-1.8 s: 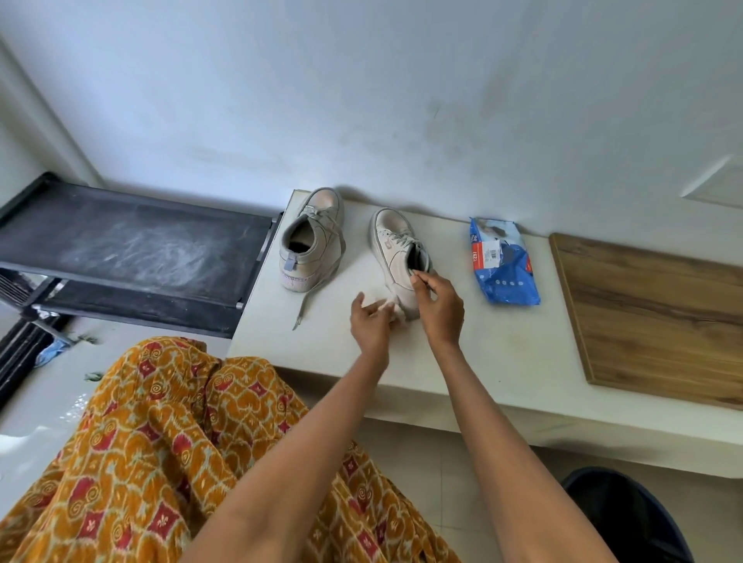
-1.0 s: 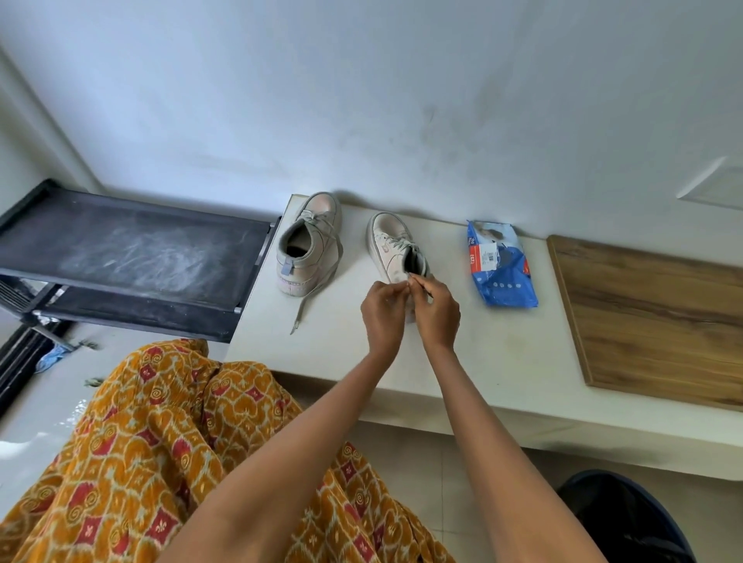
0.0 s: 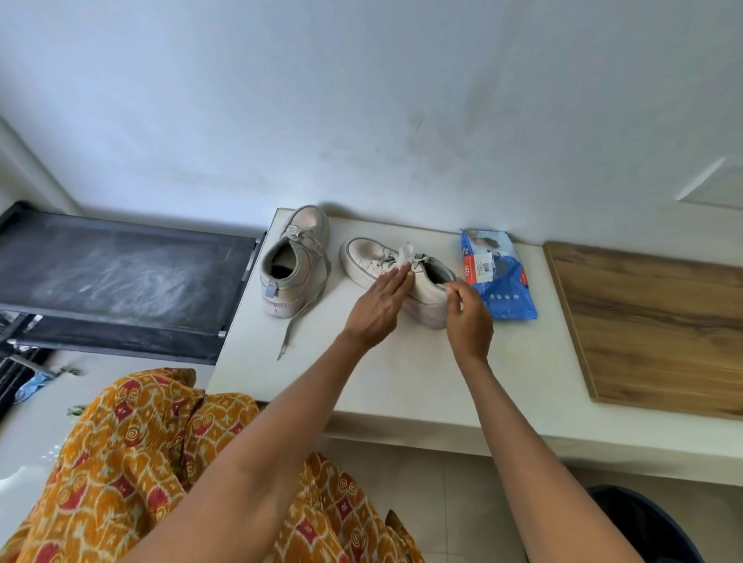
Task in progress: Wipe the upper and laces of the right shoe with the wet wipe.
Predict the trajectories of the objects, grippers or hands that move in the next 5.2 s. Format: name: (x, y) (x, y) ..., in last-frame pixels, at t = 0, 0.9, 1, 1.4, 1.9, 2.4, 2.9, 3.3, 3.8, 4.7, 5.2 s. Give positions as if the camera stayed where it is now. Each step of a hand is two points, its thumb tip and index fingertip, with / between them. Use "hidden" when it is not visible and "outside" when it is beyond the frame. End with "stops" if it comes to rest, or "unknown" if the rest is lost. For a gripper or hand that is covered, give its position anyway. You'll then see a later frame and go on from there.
beige lace-up sneaker: (401, 279) (401, 276) (402, 275) (404, 274) (400, 271) (399, 264) (401, 264) (399, 260) (400, 262) (409, 257) (414, 264)
white wet wipe: (405, 255) (384, 257) (387, 254) (411, 254) (387, 243) (384, 238) (396, 237) (355, 222) (389, 230) (394, 277) (389, 276)
left hand: (385, 298)/(402, 275) (385, 272)/(377, 260) (389, 273)/(381, 265) (409, 279)/(409, 273) (388, 258)/(384, 258) (374, 256)/(382, 250) (384, 264)/(386, 263) (343, 224)/(344, 226) (386, 242)/(375, 241) (403, 293)/(403, 303) (396, 277)/(394, 276)
right hand: (453, 290)/(450, 285) (438, 290)/(439, 274) (432, 296)/(435, 280) (438, 299)/(440, 283) (425, 297)/(424, 277) (414, 300)/(422, 274) (414, 298)/(420, 274) (414, 300)/(419, 272) (415, 300)/(418, 272) (422, 301)/(422, 275) (441, 288)/(453, 270)

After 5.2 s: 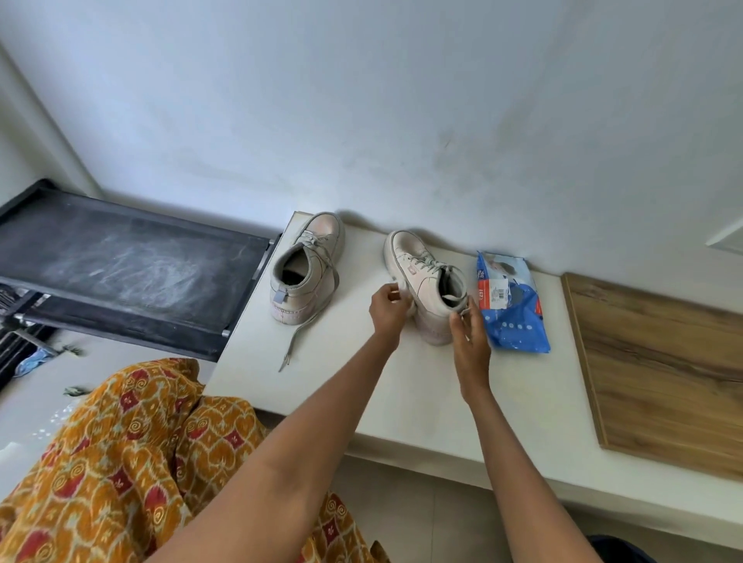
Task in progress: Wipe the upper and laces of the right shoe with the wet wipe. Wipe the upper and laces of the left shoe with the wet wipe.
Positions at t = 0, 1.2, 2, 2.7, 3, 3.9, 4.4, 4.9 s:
beige lace-up sneaker: (428, 283) (414, 306) (418, 297) (379, 317) (384, 313) (394, 297) stops
white wet wipe: (401, 293) (407, 371) (444, 358) (412, 264) (436, 279) (378, 380) (361, 355) (331, 338)
left hand: (408, 295)/(406, 293) (406, 370)/(401, 390) (407, 338)/(400, 339) (356, 326)/(347, 330) (356, 326)/(351, 331) (390, 328)/(390, 326) (337, 319)/(330, 313) (305, 327)/(306, 336)
right hand: (453, 312)/(467, 294) (425, 361)/(432, 346) (449, 353)/(450, 351) (402, 278)/(408, 269) (437, 278)/(435, 288) (393, 377)/(378, 379) (375, 351)/(366, 341) (341, 335)/(333, 326)

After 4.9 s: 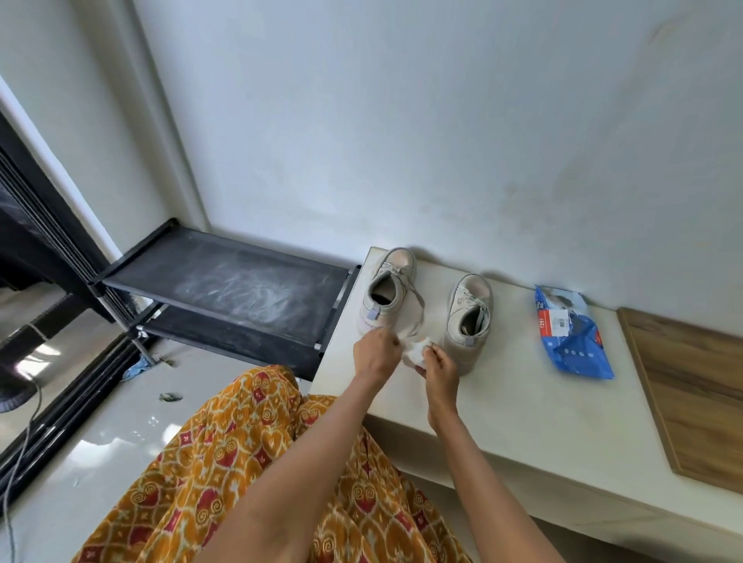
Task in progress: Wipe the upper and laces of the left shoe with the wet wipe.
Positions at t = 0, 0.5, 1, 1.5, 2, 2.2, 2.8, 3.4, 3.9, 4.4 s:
white wet wipe: (417, 352) (401, 345) (404, 335) (410, 344) (408, 343) (404, 339) (394, 329) (385, 310) (381, 352) (391, 341)
left hand: (394, 341)/(394, 349) (377, 277)/(374, 284) (385, 293)/(382, 298) (394, 301)/(402, 299) (384, 284)/(390, 286) (389, 255)/(386, 262) (373, 302)/(368, 305) (371, 319)/(375, 319) (366, 321)/(375, 314) (377, 323)/(380, 319)
right hand: (426, 349)/(418, 341) (416, 346)/(409, 338) (416, 332)/(409, 328) (421, 341)/(414, 334) (418, 342)/(411, 334) (417, 339)/(409, 329) (407, 324)/(402, 315) (388, 311)/(389, 310) (385, 353)/(386, 352) (400, 342)/(397, 339)

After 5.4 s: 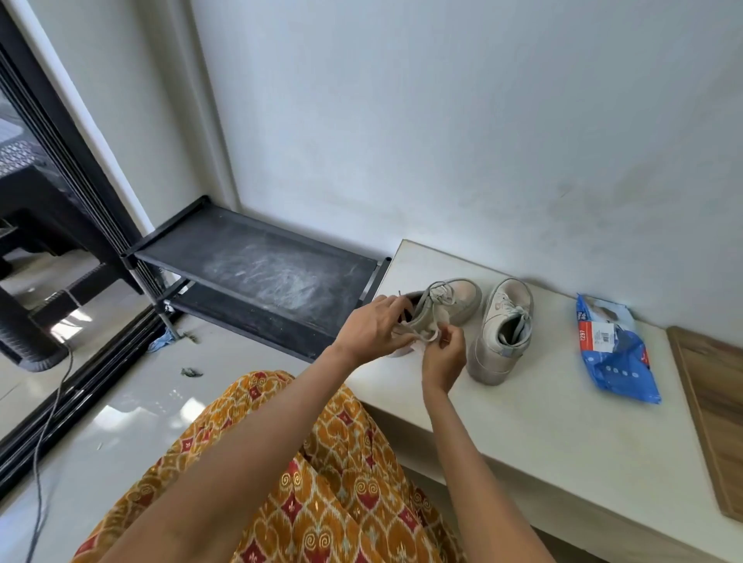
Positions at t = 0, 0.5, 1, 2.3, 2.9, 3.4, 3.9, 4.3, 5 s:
beige lace-up sneaker: (431, 313) (428, 314) (430, 313) (411, 318) (413, 318) (412, 317) (410, 318) (414, 319) (416, 328)
white wet wipe: (432, 332) (438, 320) (439, 324) (407, 313) (411, 317) (419, 321) (422, 333) (413, 312) (394, 307)
left hand: (416, 333)/(407, 312) (391, 314)/(401, 306) (401, 316)/(395, 329) (375, 303)/(384, 303) (364, 337)/(369, 332) (374, 332)/(379, 329) (366, 330)/(377, 326) (380, 332)/(372, 331) (366, 336)/(369, 332)
right hand: (436, 338)/(437, 328) (438, 331)/(439, 322) (440, 331)/(441, 321) (397, 322)/(404, 310) (414, 321)/(424, 312) (413, 330)/(416, 324) (417, 345)/(416, 341) (401, 330)/(401, 320) (378, 327)/(381, 326)

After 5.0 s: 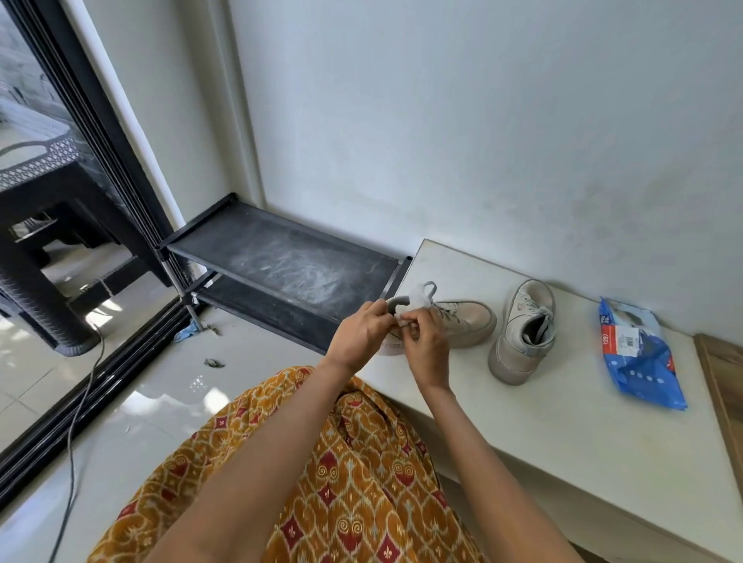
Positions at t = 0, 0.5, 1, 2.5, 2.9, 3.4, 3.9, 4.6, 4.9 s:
beige lace-up sneaker: (439, 324) (423, 318) (421, 312) (413, 309) (414, 307) (413, 309) (422, 314) (432, 325) (422, 324)
white wet wipe: (418, 303) (439, 315) (431, 340) (438, 353) (451, 331) (448, 333) (434, 358) (446, 325) (459, 314)
left hand: (390, 331)/(392, 327) (390, 331)/(393, 330) (401, 336)/(411, 332) (421, 338)/(428, 334) (427, 334)/(430, 332) (420, 337)/(427, 334) (414, 341)/(424, 340) (408, 341)/(415, 343) (380, 336)/(391, 332)
right hand: (401, 322)/(405, 321) (430, 332)/(430, 322) (415, 355)/(416, 353) (435, 352)/(433, 361) (445, 332)/(444, 339) (441, 337)/(440, 344) (437, 361)/(431, 360) (448, 334)/(445, 328) (460, 321)/(460, 320)

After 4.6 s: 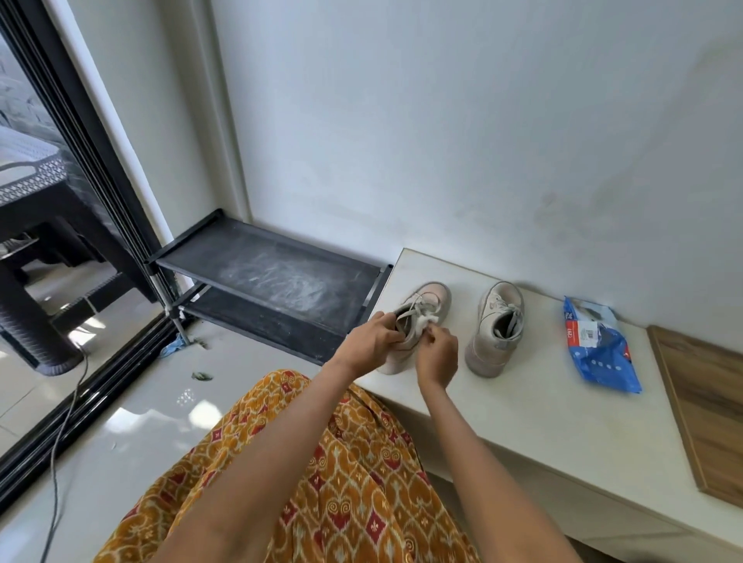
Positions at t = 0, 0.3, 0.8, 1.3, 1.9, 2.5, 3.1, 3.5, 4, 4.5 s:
white wet wipe: (425, 324) (437, 313) (427, 305) (435, 301) (400, 295) (402, 304) (415, 298) (425, 301) (425, 307) (429, 309)
left hand: (391, 339)/(397, 341) (365, 336)/(375, 331) (388, 335)/(379, 331) (396, 298)/(392, 304) (393, 302)/(388, 311) (388, 303)/(389, 306) (389, 308)/(391, 302) (384, 309)/(388, 310) stops
right hand: (427, 332)/(425, 327) (438, 320)/(438, 320) (432, 312)/(431, 310) (436, 307)/(436, 299) (401, 313)/(399, 299) (409, 309)/(405, 303) (425, 323)/(413, 311) (426, 320)/(423, 304) (423, 318)/(426, 314) (439, 319)/(431, 317)

